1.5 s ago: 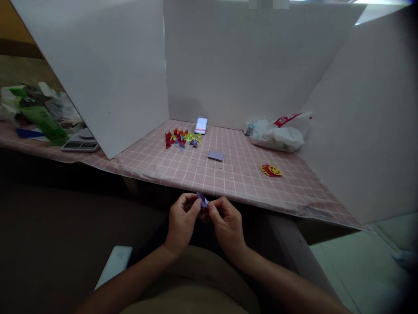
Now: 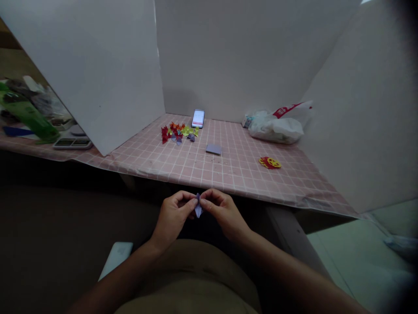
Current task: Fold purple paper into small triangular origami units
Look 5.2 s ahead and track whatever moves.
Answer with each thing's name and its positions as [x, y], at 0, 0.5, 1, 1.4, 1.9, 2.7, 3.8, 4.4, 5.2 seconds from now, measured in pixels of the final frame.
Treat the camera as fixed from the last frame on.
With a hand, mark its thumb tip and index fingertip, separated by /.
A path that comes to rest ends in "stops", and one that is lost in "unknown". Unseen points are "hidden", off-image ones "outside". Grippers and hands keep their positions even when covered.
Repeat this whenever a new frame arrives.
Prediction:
small folded purple paper: [198, 206] [198, 208] [198, 208] [197, 211] [197, 215] [201, 212] [198, 209] [198, 209] [195, 209]

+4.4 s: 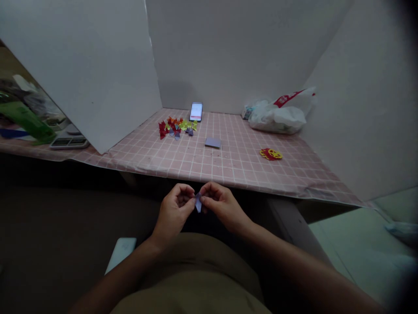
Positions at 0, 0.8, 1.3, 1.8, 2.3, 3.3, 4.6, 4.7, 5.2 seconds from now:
small folded purple paper: [198, 203] [194, 204] [195, 210] [197, 188] [196, 191] [195, 196] stops
left hand: [199, 198]/[194, 194] [195, 200]/[191, 194] [195, 200]/[192, 192] [199, 198]/[195, 192] [194, 199]/[195, 199] [193, 194]/[194, 199] [197, 200]/[195, 199] [197, 200]/[195, 200] [193, 201]/[192, 203]
right hand: [199, 199]/[200, 197] [197, 198]/[198, 201] [196, 208]/[197, 208] [201, 193]/[204, 195] [199, 199]/[203, 192] [201, 200]/[198, 202] [198, 199]/[198, 202] [199, 200]/[197, 202] [201, 203]/[196, 207]

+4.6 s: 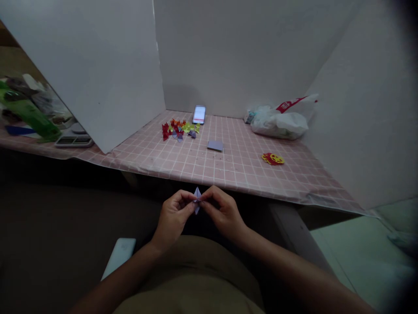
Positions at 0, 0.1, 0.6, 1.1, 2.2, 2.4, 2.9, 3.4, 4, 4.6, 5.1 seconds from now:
small folded purple paper: [197, 199] [197, 199] [197, 197] [200, 198] [200, 199] [199, 200] [196, 203] [199, 211] [198, 212] [195, 209] [198, 201]
left hand: [199, 202]/[197, 201] [199, 202]/[197, 202] [195, 203]/[194, 206] [200, 204]/[197, 201] [200, 203]/[198, 201] [195, 200]/[196, 206] [191, 201]/[190, 207] [196, 206]/[195, 212] [194, 205]/[190, 209] [194, 201]/[190, 197] [195, 203]/[192, 203]
right hand: [200, 202]/[200, 204] [201, 202]/[200, 204] [203, 205]/[198, 210] [200, 200]/[203, 192] [203, 194]/[207, 203] [200, 198]/[205, 207] [199, 202]/[202, 214] [197, 203]/[203, 209] [195, 205]/[201, 212] [194, 208]/[200, 212] [199, 201]/[204, 205]

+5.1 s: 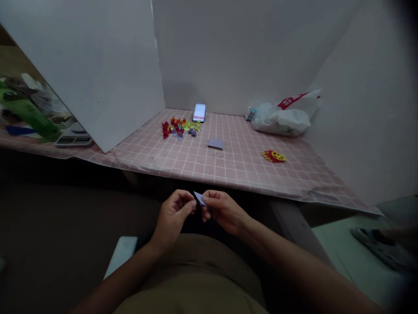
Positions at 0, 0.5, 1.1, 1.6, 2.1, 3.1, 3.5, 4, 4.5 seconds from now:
small folded purple paper: [199, 199] [200, 196] [199, 199] [200, 202] [199, 202] [198, 208] stops

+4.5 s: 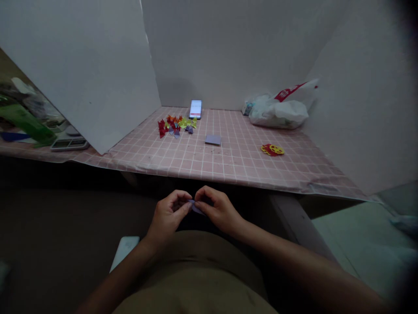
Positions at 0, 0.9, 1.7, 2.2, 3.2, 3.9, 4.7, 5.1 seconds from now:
small folded purple paper: [195, 207] [195, 205] [196, 208] [196, 209] [194, 199] stops
right hand: [196, 204]/[197, 204] [198, 202]/[199, 206] [197, 204]/[199, 206] [195, 203]/[195, 201] [197, 191]/[196, 194] [193, 200]/[197, 200] [195, 198]/[199, 202] [199, 191]/[198, 203]

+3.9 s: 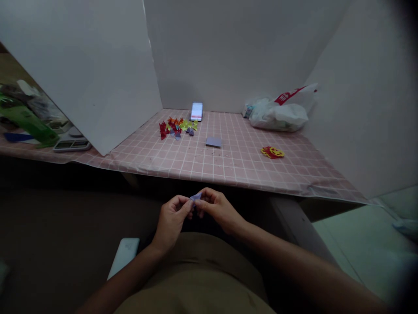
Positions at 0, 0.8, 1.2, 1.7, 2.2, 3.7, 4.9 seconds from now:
right hand: [194, 201]/[197, 202] [196, 199]/[199, 204] [200, 193]/[198, 204] [197, 199]/[200, 208] [197, 195]/[199, 206] [197, 202]/[199, 205] [195, 204]/[198, 206]

